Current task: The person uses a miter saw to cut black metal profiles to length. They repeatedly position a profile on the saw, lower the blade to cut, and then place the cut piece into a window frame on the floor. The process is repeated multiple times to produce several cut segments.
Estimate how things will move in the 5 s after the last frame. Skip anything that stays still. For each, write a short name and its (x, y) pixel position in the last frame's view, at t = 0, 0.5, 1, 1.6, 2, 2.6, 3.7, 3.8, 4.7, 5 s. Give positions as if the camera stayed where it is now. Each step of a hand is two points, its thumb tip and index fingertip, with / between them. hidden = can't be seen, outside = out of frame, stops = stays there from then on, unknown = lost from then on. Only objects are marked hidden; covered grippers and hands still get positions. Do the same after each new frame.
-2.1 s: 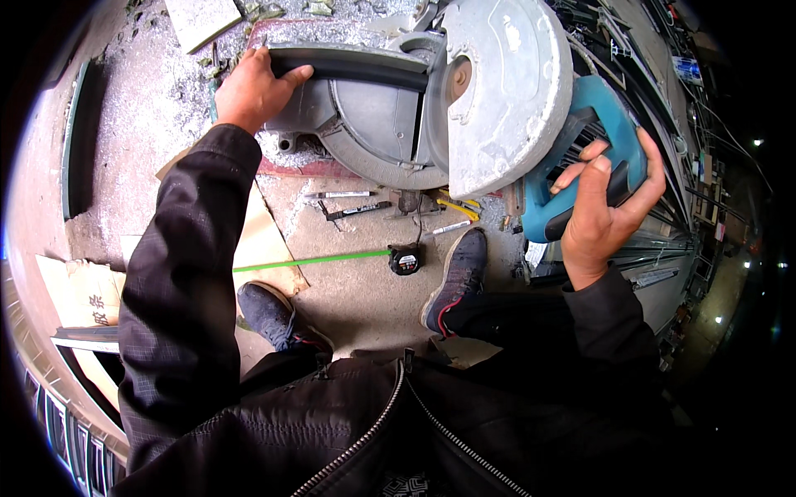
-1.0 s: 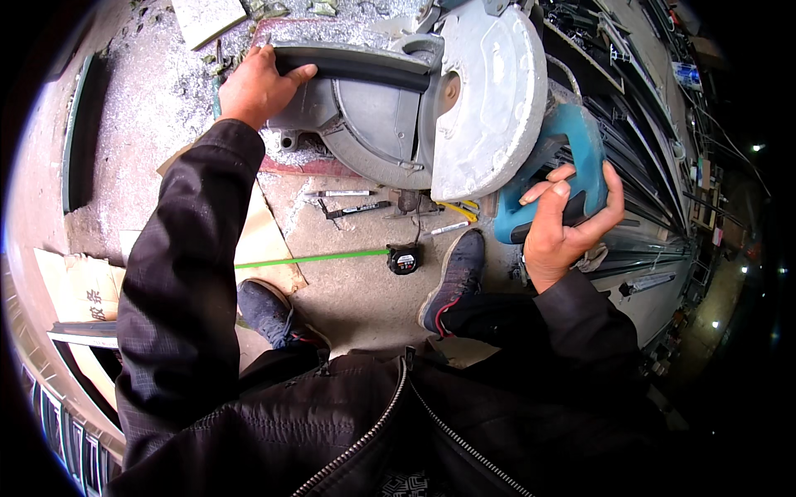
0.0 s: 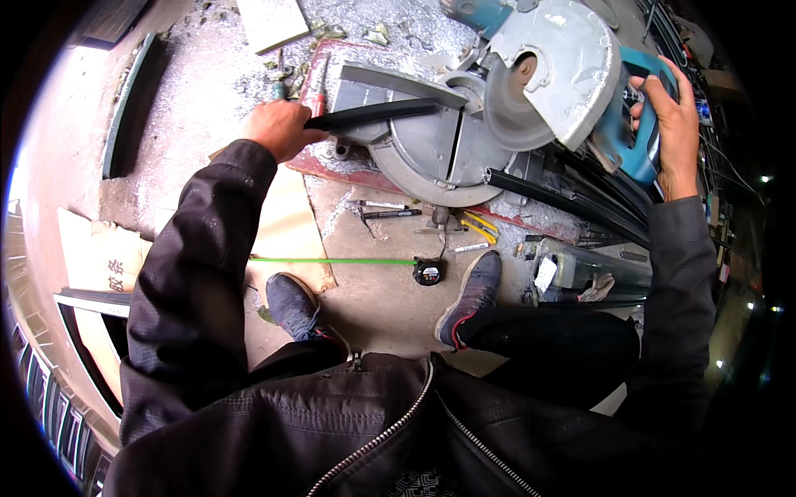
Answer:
short black metal profile: (363, 114) (221, 192) (121, 332) (132, 321) stops
miter saw head with silver guard and teal handle: (566, 81) (573, 67) (584, 43) (586, 40) stops
left hand: (323, 136)/(300, 130) (218, 247)/(210, 250) (127, 327)/(143, 323) (134, 317)/(155, 313) (136, 317)/(157, 313) (141, 320)/(164, 322) (138, 311)/(161, 306) (138, 312)/(161, 306) stops
right hand: (647, 77)/(652, 61) (654, 62)/(652, 48) (662, 53)/(660, 43) stops

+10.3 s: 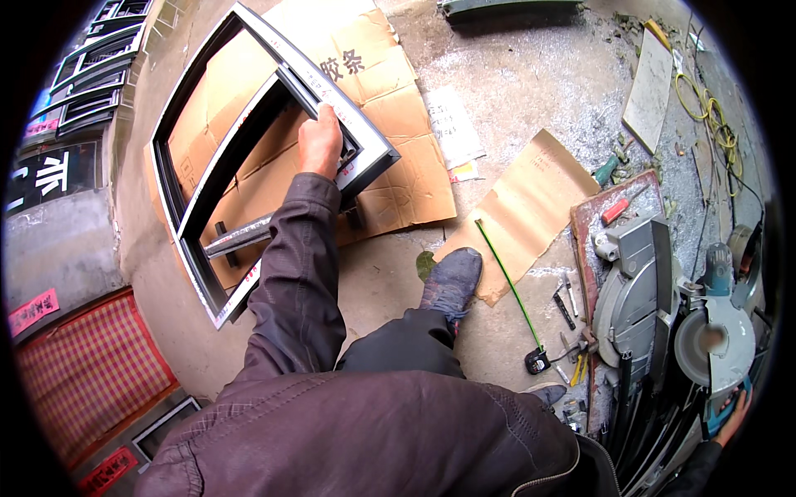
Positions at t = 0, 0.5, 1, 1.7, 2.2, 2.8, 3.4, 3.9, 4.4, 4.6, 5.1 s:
short black metal profile: (315, 109) (315, 123) (317, 122) (327, 125) (332, 127) (331, 126) (327, 83) (535, 146) (574, 187) (577, 195) (620, 242)
left hand: (324, 103)/(331, 125) (327, 118)/(335, 142) (327, 119)/(339, 145) (332, 117)/(339, 139) (332, 113)/(342, 134) (332, 112)/(342, 132) (360, 101)/(349, 110) (531, 195)/(518, 166) (562, 231)/(550, 205) (564, 240)/(552, 214) (595, 243)/(599, 218)

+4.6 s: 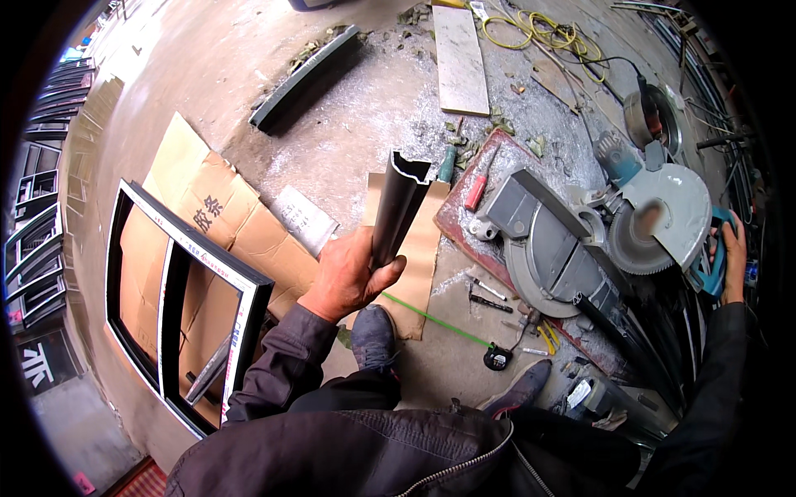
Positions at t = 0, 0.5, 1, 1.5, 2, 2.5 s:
short black metal profile: (393, 220) (478, 221) (533, 223) (547, 212) (539, 208) (535, 205)
miter saw head with silver guard and teal handle: (665, 217) (664, 216) (663, 226) (662, 236) (660, 259) (649, 277)
left hand: (402, 263)/(382, 249) (451, 240)/(442, 217) (511, 216)/(504, 204) (521, 200)/(519, 174) (522, 193)/(495, 160) (516, 189)/(495, 157)
right hand: (726, 223)/(727, 210) (726, 217)/(725, 204) (725, 222)/(725, 209) (725, 226)/(725, 213) (718, 256)/(724, 239) (696, 289)/(711, 274)

